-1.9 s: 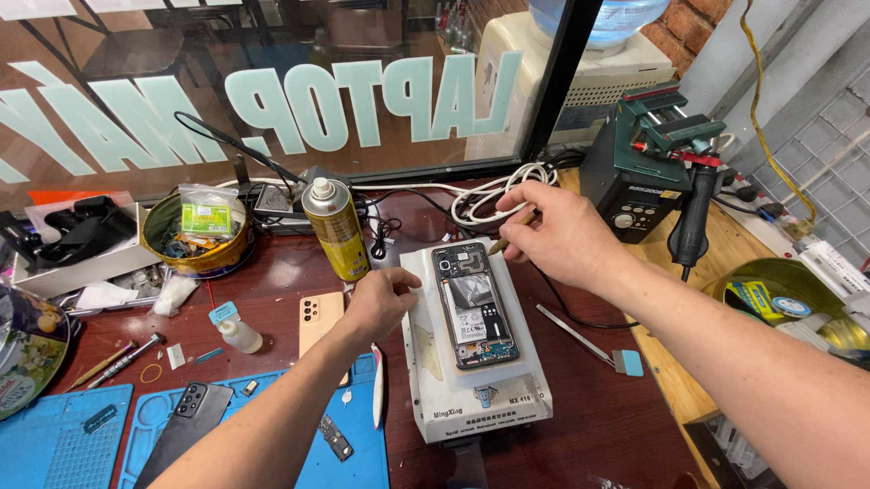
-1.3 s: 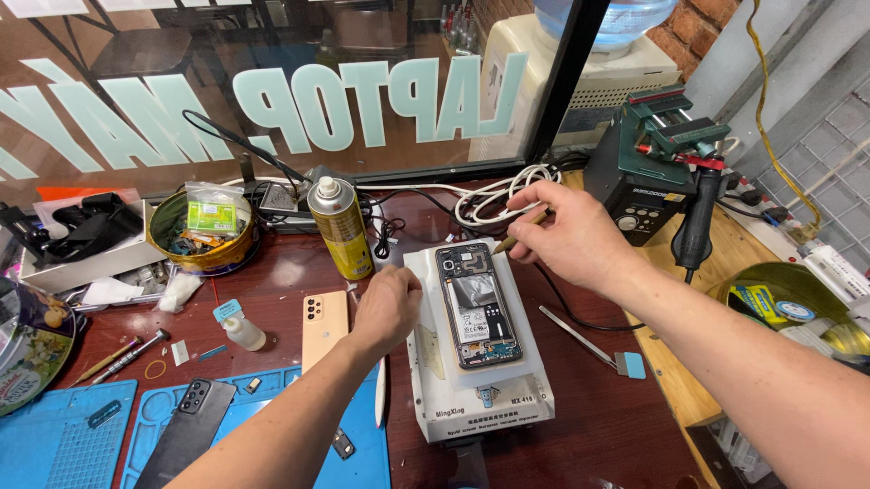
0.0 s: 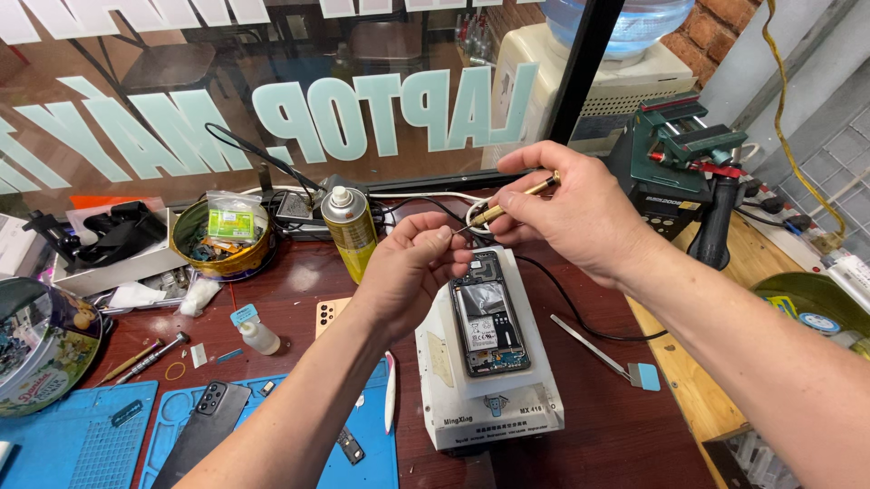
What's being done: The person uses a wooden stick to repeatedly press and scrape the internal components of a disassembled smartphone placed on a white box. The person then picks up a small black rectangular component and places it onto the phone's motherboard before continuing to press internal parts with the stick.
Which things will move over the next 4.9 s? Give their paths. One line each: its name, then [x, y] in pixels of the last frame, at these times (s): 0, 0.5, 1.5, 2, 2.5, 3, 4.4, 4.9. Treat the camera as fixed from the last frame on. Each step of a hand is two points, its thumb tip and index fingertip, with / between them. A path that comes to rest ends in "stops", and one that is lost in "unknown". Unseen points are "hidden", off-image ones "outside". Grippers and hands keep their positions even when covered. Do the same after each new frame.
gold precision screwdriver (stick): [514, 202] [504, 224] [479, 241] hidden hidden hidden [496, 196] [497, 179]
left hand: [442, 228]/[443, 221] [463, 269]/[473, 234] [406, 247]/[406, 219] [429, 282]/[435, 276] [432, 274]/[434, 269] [437, 274]/[433, 269] [427, 227]/[429, 217] [447, 213]/[445, 204]
right hand: [503, 193]/[498, 168] [496, 221]/[488, 208] [476, 257]/[475, 236] [476, 251]/[475, 228] [470, 256]/[464, 237] [481, 247]/[471, 230] [485, 193]/[486, 166] [490, 176]/[484, 153]

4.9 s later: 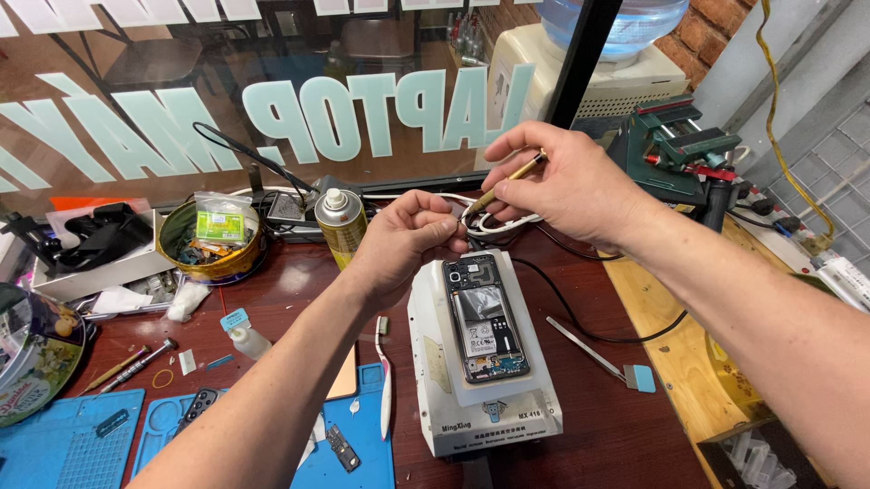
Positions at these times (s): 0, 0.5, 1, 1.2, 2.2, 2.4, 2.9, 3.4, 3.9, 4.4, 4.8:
gold precision screwdriver (stick): [503, 186] [522, 168] [521, 173] [522, 174] [516, 213] [515, 213] [511, 220] [490, 219] [493, 219] [491, 217] [498, 216]
left hand: [449, 220]/[447, 210] [449, 204]/[452, 195] [455, 204]/[459, 198] [458, 208]/[463, 201] [465, 260]/[504, 211] [461, 263]/[503, 209] [465, 262]/[500, 212] [404, 258]/[409, 241] [445, 296]/[438, 287] [434, 298]/[433, 296] [426, 297]/[426, 298]
right hand: [496, 183]/[489, 159] [515, 162]/[513, 141] [514, 166]/[510, 145] [517, 168]/[510, 147] [512, 216]/[502, 198] [509, 214]/[503, 197] [506, 222]/[497, 207] [498, 223]/[501, 211] [500, 223]/[502, 212] [494, 226]/[499, 210] [495, 224]/[501, 203]

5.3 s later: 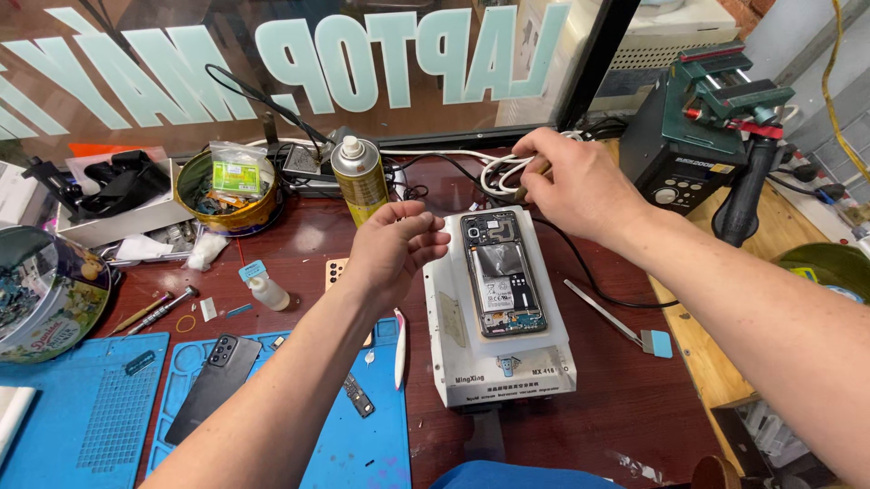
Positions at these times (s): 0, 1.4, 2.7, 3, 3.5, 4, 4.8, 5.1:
gold precision screwdriver (stick): [530, 183] [526, 144] [575, 265] [603, 291] [612, 283] [544, 269] [544, 276] [565, 267]
small black rectangular phone component: [357, 395] [357, 395] [357, 395] [357, 395] [357, 395] [357, 395] [359, 396] [393, 371]
left hand: [426, 217]/[419, 209] [452, 178]/[449, 173] [477, 284]/[476, 270] [421, 261]/[421, 239] [454, 271]/[445, 257] [292, 356]/[291, 358] [372, 417]/[346, 388] [363, 398]/[335, 369]
right hand: [526, 171]/[519, 149] [518, 135]/[511, 110] [580, 252]/[576, 234] [608, 279]/[601, 264] [618, 272]/[615, 250] [551, 259]/[567, 207] [527, 264]/[534, 200] [549, 267]/[550, 208]

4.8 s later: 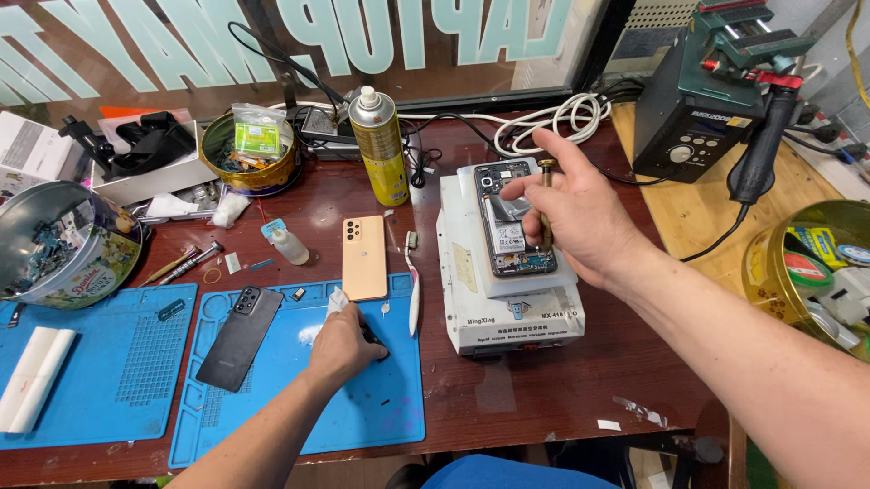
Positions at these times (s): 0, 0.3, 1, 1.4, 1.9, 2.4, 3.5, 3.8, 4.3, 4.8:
gold precision screwdriver (stick): [545, 206] [566, 200] [549, 196] [572, 237] [619, 253] [621, 256] [613, 253] [614, 251] [596, 243] [562, 244]
small black rectangular phone component: [371, 337] [403, 310] [508, 221] [517, 258] [561, 225] [563, 229] [553, 236] [553, 234] [531, 249] [520, 261]
left hand: [384, 355]/[360, 329] [375, 339]/[349, 313] [491, 226]/[489, 219] [492, 249]/[487, 248] [519, 263]/[495, 263] [514, 261]/[492, 260] [520, 261]/[496, 269] [520, 263]/[494, 271] [496, 247]/[493, 249] [499, 265]/[494, 256]
right hand: [528, 192]/[537, 136] [549, 197]/[552, 145] [527, 210]/[523, 218] [542, 246]/[543, 250] [589, 223]/[590, 227] [589, 226]/[589, 233] [581, 231]/[580, 236] [581, 229]/[580, 234] [563, 244]/[561, 246] [534, 255]/[539, 249]

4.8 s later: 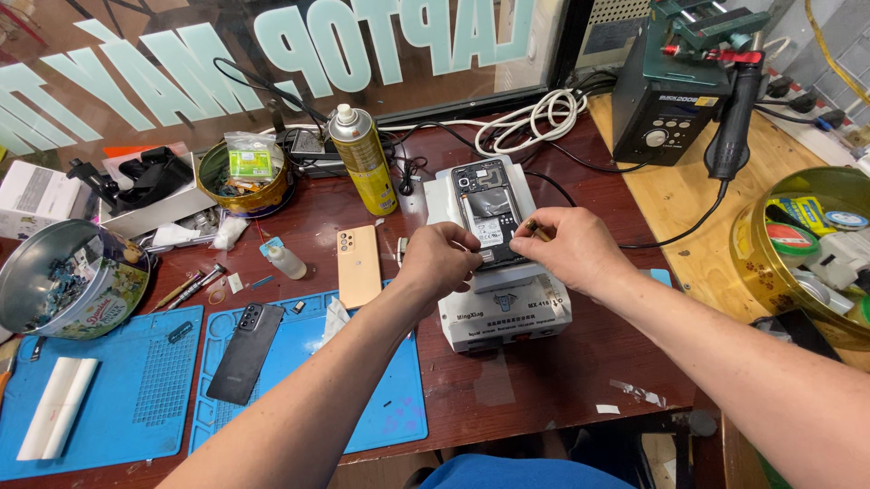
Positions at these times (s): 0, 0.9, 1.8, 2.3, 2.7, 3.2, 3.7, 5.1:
gold precision screwdriver (stick): [540, 234] [540, 231] [535, 234] [549, 230] [564, 243] [566, 249] [562, 251] [560, 184]
left hand: [483, 260]/[478, 252] [482, 259]/[476, 255] [483, 253]/[475, 256] [484, 256]/[465, 258] [482, 258]/[466, 257] [484, 261]/[469, 258] [483, 262]/[467, 258] [441, 220]/[444, 213]
right hand: [514, 247]/[519, 241] [517, 249]/[524, 249] [513, 249]/[526, 245] [524, 247]/[534, 248] [528, 249]/[536, 250] [530, 250]/[537, 253] [528, 257]/[535, 250] [569, 142]/[552, 168]

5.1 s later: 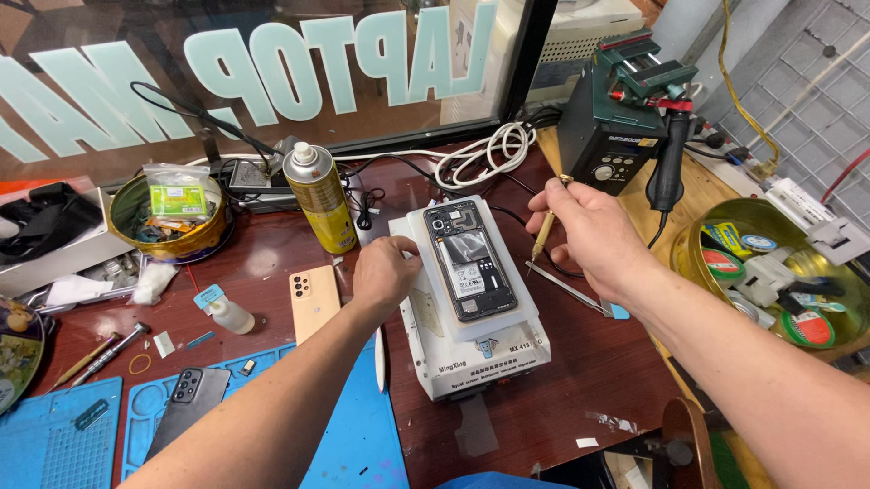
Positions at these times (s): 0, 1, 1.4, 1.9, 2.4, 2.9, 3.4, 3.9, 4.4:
gold precision screwdriver (stick): [546, 227] [549, 237] [566, 199] [547, 215] [544, 216] [527, 225] [504, 259] [496, 252] [472, 252]
left hand: [417, 259]/[418, 251] [414, 254]/[408, 249] [437, 253]/[418, 232] [468, 266]/[463, 251] [461, 259]/[459, 246] [468, 269]/[464, 256] [452, 306]/[484, 262] [453, 313]/[467, 271] [467, 331]/[472, 304]
right hand: [556, 187]/[537, 211] [566, 201]/[544, 219] [572, 191]/[569, 157] [554, 200]/[544, 163] [553, 201]/[546, 165] [523, 216]/[510, 187] [502, 254]/[489, 235] [480, 270]/[487, 239] [475, 262]/[472, 244]

